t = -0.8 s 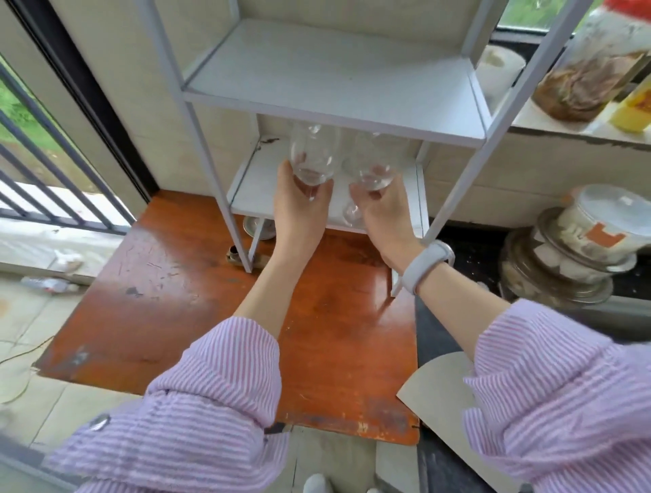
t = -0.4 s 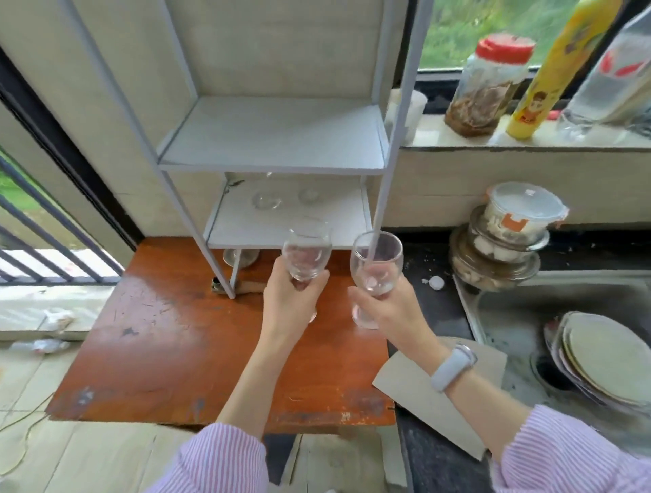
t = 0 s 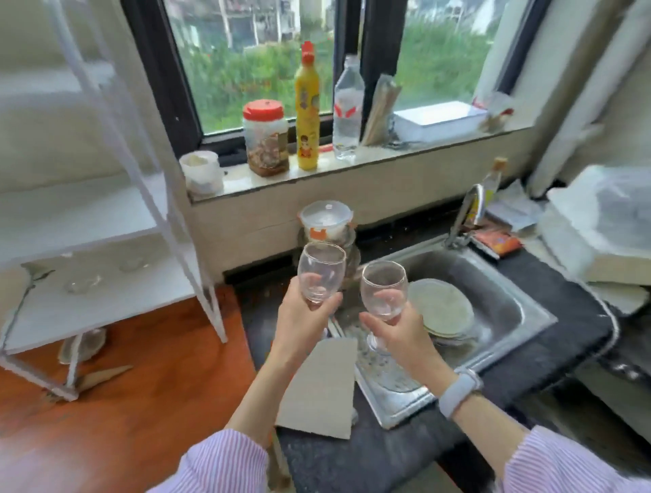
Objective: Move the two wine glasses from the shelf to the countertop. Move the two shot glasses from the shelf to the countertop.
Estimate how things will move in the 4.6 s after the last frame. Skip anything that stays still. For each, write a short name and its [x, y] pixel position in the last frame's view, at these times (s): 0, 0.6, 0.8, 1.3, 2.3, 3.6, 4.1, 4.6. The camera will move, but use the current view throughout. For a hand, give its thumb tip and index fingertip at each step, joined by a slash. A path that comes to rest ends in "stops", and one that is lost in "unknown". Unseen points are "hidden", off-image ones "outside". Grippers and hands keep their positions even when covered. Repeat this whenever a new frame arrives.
clear stemmed wine glass: [320, 280] outside outside outside outside outside outside hidden
clear stemmed wine glass: [384, 297] outside outside outside outside outside outside hidden
left hand: [338, 295]/[324, 280] outside outside outside outside outside outside outside
right hand: [358, 317]/[371, 299] outside outside outside outside outside outside outside

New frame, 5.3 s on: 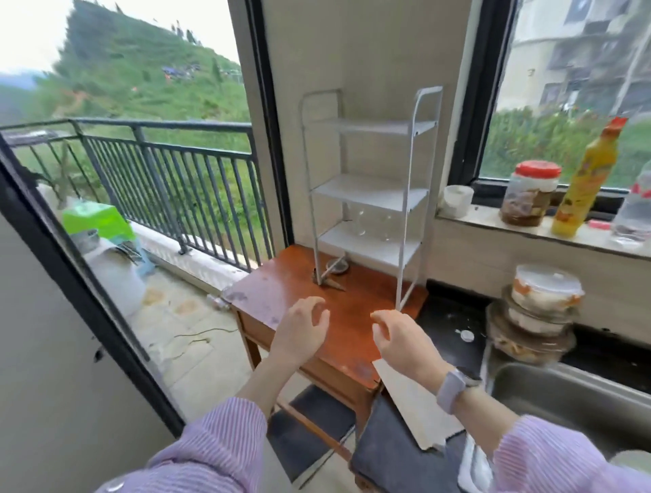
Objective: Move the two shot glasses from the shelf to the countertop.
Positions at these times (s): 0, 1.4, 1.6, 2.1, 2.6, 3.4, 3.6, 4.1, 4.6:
clear stemmed wine glass: [361, 221] [361, 221] [361, 213] [338, 238] [388, 299] hidden hidden hidden hidden
clear stemmed wine glass: [388, 226] [388, 226] [388, 218] [364, 246] [423, 334] hidden hidden hidden hidden
left hand: [325, 310]/[324, 299] [365, 228]/[356, 214] [364, 226]/[360, 216] [343, 244]/[341, 243] [388, 311]/[386, 303] unknown
right hand: [373, 322]/[370, 311] [377, 231]/[386, 222] [377, 229]/[380, 224] [348, 248]/[352, 245] [397, 330]/[407, 330] unknown

